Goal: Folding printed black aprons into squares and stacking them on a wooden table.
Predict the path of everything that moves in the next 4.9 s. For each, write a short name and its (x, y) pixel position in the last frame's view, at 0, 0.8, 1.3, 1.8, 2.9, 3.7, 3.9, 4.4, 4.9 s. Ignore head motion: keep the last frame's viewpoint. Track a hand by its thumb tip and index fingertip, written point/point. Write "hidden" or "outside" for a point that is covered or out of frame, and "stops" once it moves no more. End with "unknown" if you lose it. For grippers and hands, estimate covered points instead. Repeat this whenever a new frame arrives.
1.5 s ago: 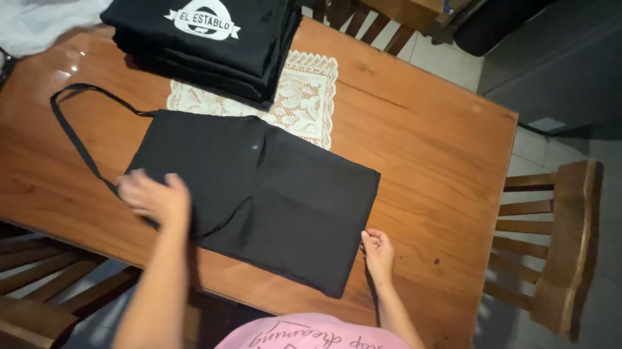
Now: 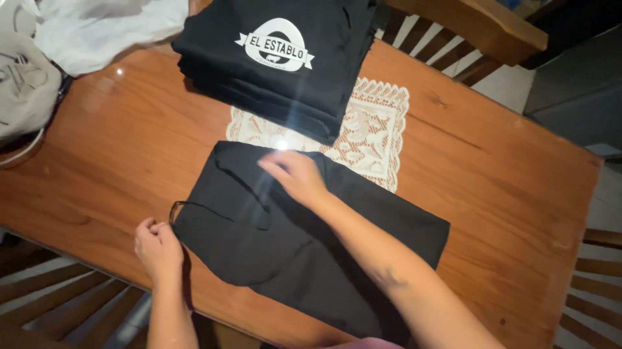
black apron with white logo: (303, 240) (332, 252) (379, 262) (381, 262) (411, 279) (382, 229) (346, 84) (287, 37) (284, 31)
left hand: (158, 224)/(150, 221) (222, 297)/(236, 277) (406, 338)/(403, 343) (407, 334)/(411, 341) (357, 290)/(341, 279) (340, 198)/(332, 189) (287, 41)/(297, 8) (238, 32)/(223, 4) (272, 40)/(268, 14)
right hand: (262, 164)/(263, 164) (291, 164)/(285, 165) (441, 241)/(435, 237) (451, 249)/(444, 245) (474, 274)/(488, 265) (448, 235)/(448, 214) (442, 99)/(450, 72) (322, 74)/(342, 71) (294, 59)/(317, 35)

